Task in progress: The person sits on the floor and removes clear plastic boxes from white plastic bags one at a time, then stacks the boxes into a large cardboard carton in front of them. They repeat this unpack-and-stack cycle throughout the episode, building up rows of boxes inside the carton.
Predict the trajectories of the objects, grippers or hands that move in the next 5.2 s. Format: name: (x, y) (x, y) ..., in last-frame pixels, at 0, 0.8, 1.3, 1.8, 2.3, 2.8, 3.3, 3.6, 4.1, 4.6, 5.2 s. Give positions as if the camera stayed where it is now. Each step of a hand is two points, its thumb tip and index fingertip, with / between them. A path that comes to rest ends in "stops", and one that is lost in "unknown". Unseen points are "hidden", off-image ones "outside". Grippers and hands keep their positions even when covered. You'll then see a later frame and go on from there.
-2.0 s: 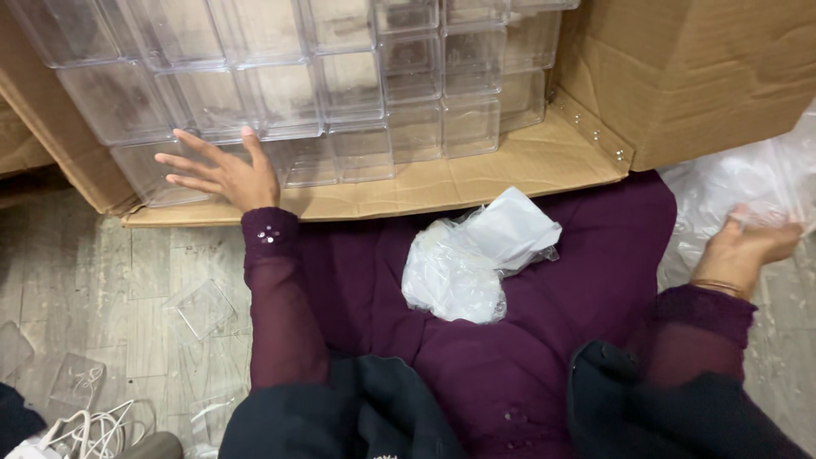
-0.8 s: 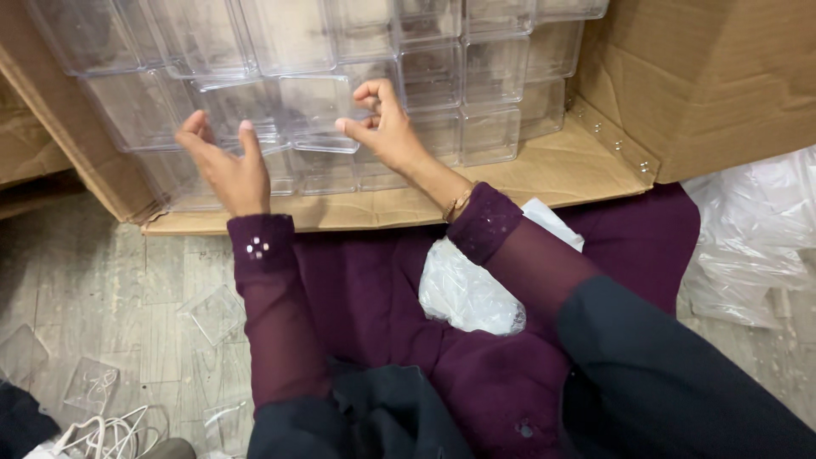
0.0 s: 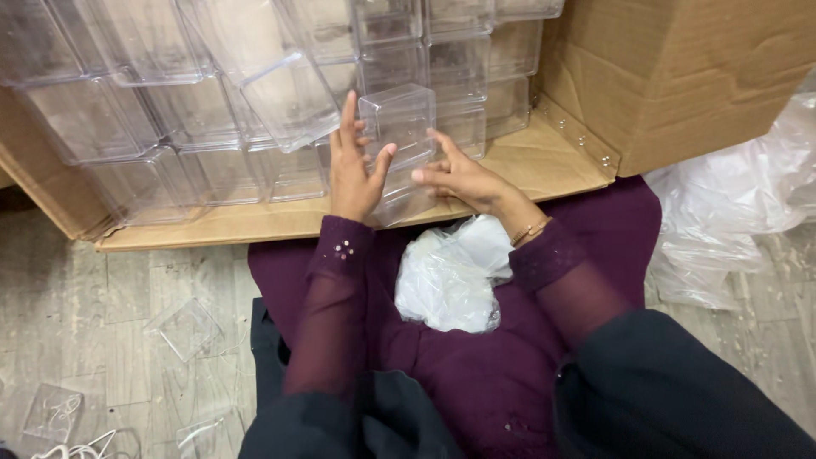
clear plastic box: (396, 128) (402, 153) (400, 153) (400, 153) (400, 153) (396, 163) (405, 169) (405, 169) (405, 182) stops
clear plastic box: (408, 191) (486, 143) (464, 146) (468, 151) (479, 149) (492, 151) (498, 171) stops
clear plastic box: (288, 102) (288, 102) (291, 98) (281, 94) (276, 93) (265, 105) stops
clear plastic box: hidden hidden hidden hidden hidden (448, 31) (527, 95) (521, 116) (519, 121) (540, 138) hidden
bunch of white plastic bags: (485, 242) (485, 242) (485, 242) (485, 242) (485, 242) (485, 242) (485, 242) (485, 242) (485, 242) (485, 242) (505, 241)
left hand: (392, 148)/(349, 98) (385, 163)/(374, 124) (302, 101)/(232, 85) (330, 47)/outside (317, 53)/(261, 1) (454, 197)/(479, 149) (388, 102)/(374, 57) (388, 102)/(375, 66) (387, 184)/(379, 146) (404, 197)/(380, 136) (398, 192)/(374, 136)
right hand: (413, 177)/(428, 132) (504, 166)/(518, 113) (473, 164)/(498, 117) (485, 147)/(502, 112) (491, 141)/(505, 113) (526, 118)/(522, 108) (513, 128)/(512, 108) (508, 122)/(557, 67) (502, 121)/(536, 80) (557, 142)/(579, 101) (526, 216)/(529, 209)

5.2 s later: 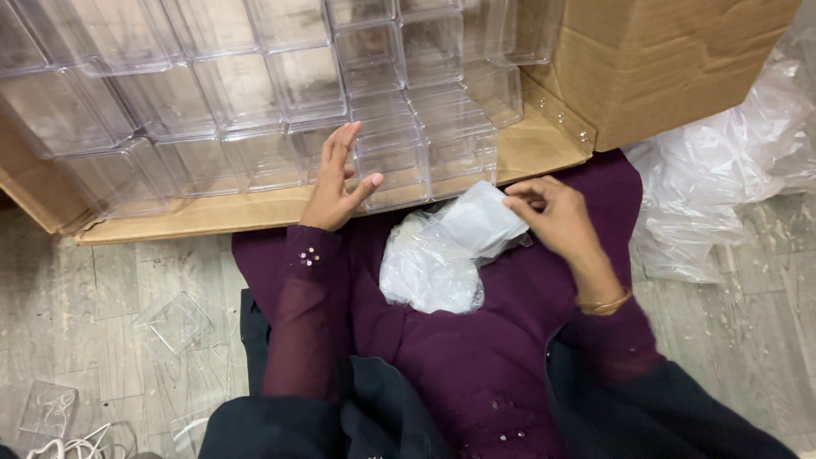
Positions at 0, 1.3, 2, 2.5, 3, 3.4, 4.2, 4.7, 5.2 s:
clear plastic box: (391, 172) (389, 134) stops
bunch of white plastic bags: (483, 219) (504, 225) (452, 244) (394, 235) (416, 222) (415, 235) (406, 252) (423, 265) (402, 195)
thin translucent plastic bag: hidden hidden hidden hidden hidden hidden (477, 228) (496, 235) (666, 236)
left hand: (381, 178)/(356, 123) (473, 260)/(479, 240) (439, 229)/(450, 198) (400, 185)/(406, 162) (422, 152)/(408, 151) (425, 151)/(425, 168) (433, 169)/(432, 146) (448, 151)/(448, 139) (403, 128)/(394, 125)
right hand: (512, 198)/(515, 191) (541, 207)/(548, 199) (488, 156)/(498, 142) (430, 186)/(427, 185) (452, 170)/(448, 164) (465, 155)/(456, 156) (527, 159)/(511, 141) (524, 160)/(503, 163) (714, 221)/(694, 211)

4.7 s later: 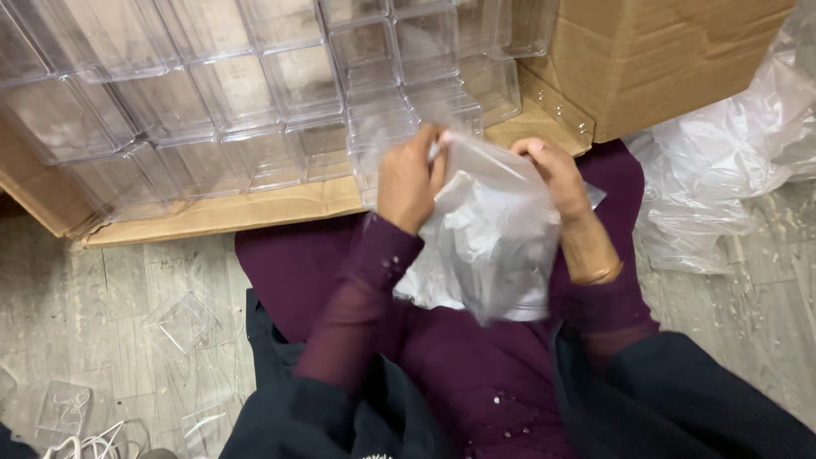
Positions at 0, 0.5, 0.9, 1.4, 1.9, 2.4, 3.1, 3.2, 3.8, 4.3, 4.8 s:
bunch of white plastic bags: (421, 261) (395, 193) (385, 200) (378, 208) (384, 227) (408, 233) (392, 232) (392, 239) (368, 261) (379, 282) (395, 244)
heap of empty plastic bags: (717, 159) (717, 159) (717, 159) (802, 63) (774, 86) stops
thin translucent plastic bag: (497, 229) (672, 227) (663, 255) hidden hidden hidden hidden hidden hidden hidden hidden
thin translucent plastic bag: hidden hidden hidden hidden hidden hidden hidden (420, 231) (391, 190) (428, 173) (551, 217)
left hand: (447, 146)/(446, 135) (401, 125)/(392, 122) (386, 129)/(383, 126) (377, 137)/(374, 132) (366, 119)/(378, 117) (405, 159)/(406, 141) (382, 155)/(392, 150) (382, 156)/(392, 167) (352, 155)/(340, 146) (384, 189)/(379, 167) (537, 247)/(547, 223)
right hand: (524, 154)/(503, 157) (721, 210)/(701, 201) (675, 284)/(664, 278) (722, 85)/(704, 78) (572, 156)/(565, 140) (433, 169)/(432, 162) (432, 159)/(423, 153) (439, 159)/(431, 160) (432, 138)/(414, 121) (456, 170)/(449, 157) (619, 174)/(584, 164)

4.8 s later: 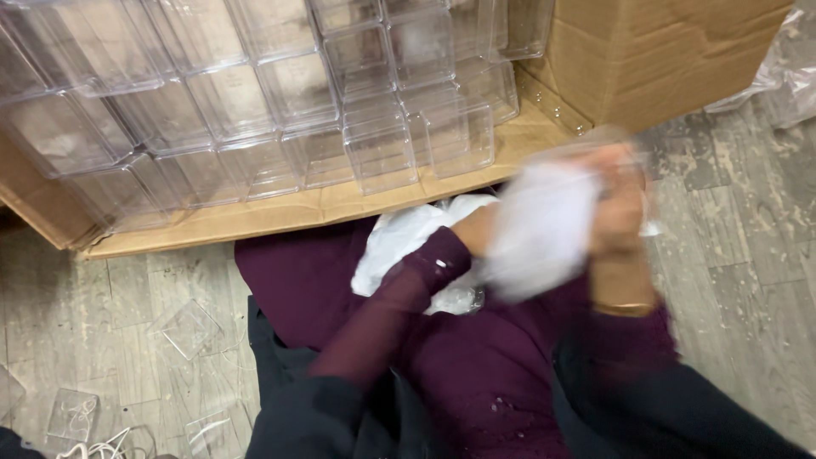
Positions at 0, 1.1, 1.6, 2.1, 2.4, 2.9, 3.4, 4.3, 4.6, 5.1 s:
bunch of white plastic bags: (395, 249) (351, 252) (424, 236) (444, 223) (442, 217) (447, 222) (415, 234) (432, 263) (437, 258) (466, 225)
thin translucent plastic bag: (551, 219) (699, 152) stops
crumpled white plastic bags: hidden (497, 190) (495, 213) (500, 197) (487, 204) (479, 202) hidden hidden hidden hidden
thin translucent plastic bag: hidden hidden hidden hidden hidden hidden (496, 179) (489, 226) (496, 229) (679, 172)
left hand: (538, 250)/(548, 226) (458, 248)/(482, 229) (467, 168)/(474, 151) (471, 181)/(470, 170) (457, 161)/(457, 162) (456, 145)/(463, 145) (436, 147)/(425, 154) (457, 156)/(455, 153) (494, 144)/(483, 132) (471, 175)/(473, 140)
right hand: (619, 176)/(584, 166) (521, 168)/(508, 154) (506, 181)/(498, 152) (505, 175)/(507, 144) (511, 170)/(504, 168) (505, 151)/(498, 152) (554, 134)/(540, 143) (528, 161)/(516, 166) (562, 195)/(537, 197) (723, 184)/(714, 175)

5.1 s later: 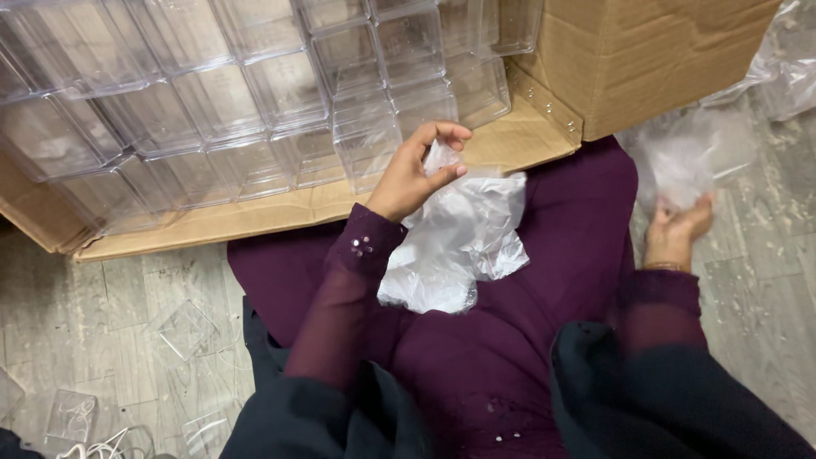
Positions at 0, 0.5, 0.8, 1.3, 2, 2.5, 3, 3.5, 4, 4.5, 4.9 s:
bunch of white plastic bags: (459, 223) (461, 222) (454, 224) (446, 217) (390, 232) (403, 237) (373, 272) (317, 216) (378, 188) (386, 195) (370, 244)
thin translucent plastic bag: (676, 166) (666, 136) (666, 136) (666, 136) (666, 136) (666, 136) (666, 136) hidden hidden hidden hidden
thin translucent plastic bag: hidden hidden hidden hidden (396, 175) (408, 192) (420, 226) (708, 161) (697, 134) (664, 157) (664, 157)
thin translucent plastic bag: hidden hidden hidden hidden hidden hidden hidden hidden hidden (408, 143) (422, 131)
left hand: (463, 173)/(465, 137) (458, 173)/(466, 146) (455, 168)/(448, 159) (439, 163)/(428, 159) (360, 142)/(353, 155) (361, 153)/(367, 148) (389, 148)/(388, 148) (252, 148)/(269, 155) (315, 128)/(335, 127) (349, 114)/(378, 121) (373, 136)/(394, 165)
right hand: (720, 178)/(711, 168) (488, 164)/(470, 140) (481, 179)/(480, 167) (479, 164)/(479, 160) (448, 115)/(444, 114) (443, 132)/(434, 124) (435, 165)/(412, 177) (781, 181)/(751, 166) (710, 102)/(738, 88) (420, 166)/(419, 127) (439, 156)/(443, 152)

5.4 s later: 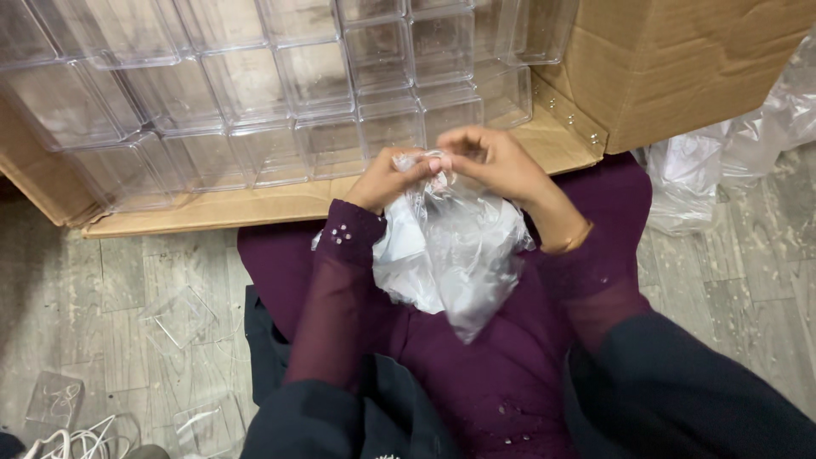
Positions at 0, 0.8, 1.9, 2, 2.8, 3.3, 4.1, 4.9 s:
bunch of white plastic bags: (402, 236) (407, 226) (420, 236) (419, 240) (434, 213) (437, 207) (431, 223) (398, 206)
thin translucent plastic bag: (469, 249) (498, 210) (532, 202) (497, 139) (636, 177) hidden hidden hidden
left hand: (433, 167)/(438, 167) (415, 143)/(423, 150) (428, 148)/(435, 149) (429, 167)/(434, 167) (446, 135)/(444, 121) (419, 110)/(438, 125) (431, 131)/(436, 135) (373, 127)/(372, 119)
right hand: (448, 162)/(445, 149) (451, 152)/(442, 159) (521, 150)/(515, 138) (515, 173)/(514, 158) (686, 176)/(671, 157) (733, 126)/(744, 117) (470, 127)/(460, 129) (450, 111)/(435, 100)

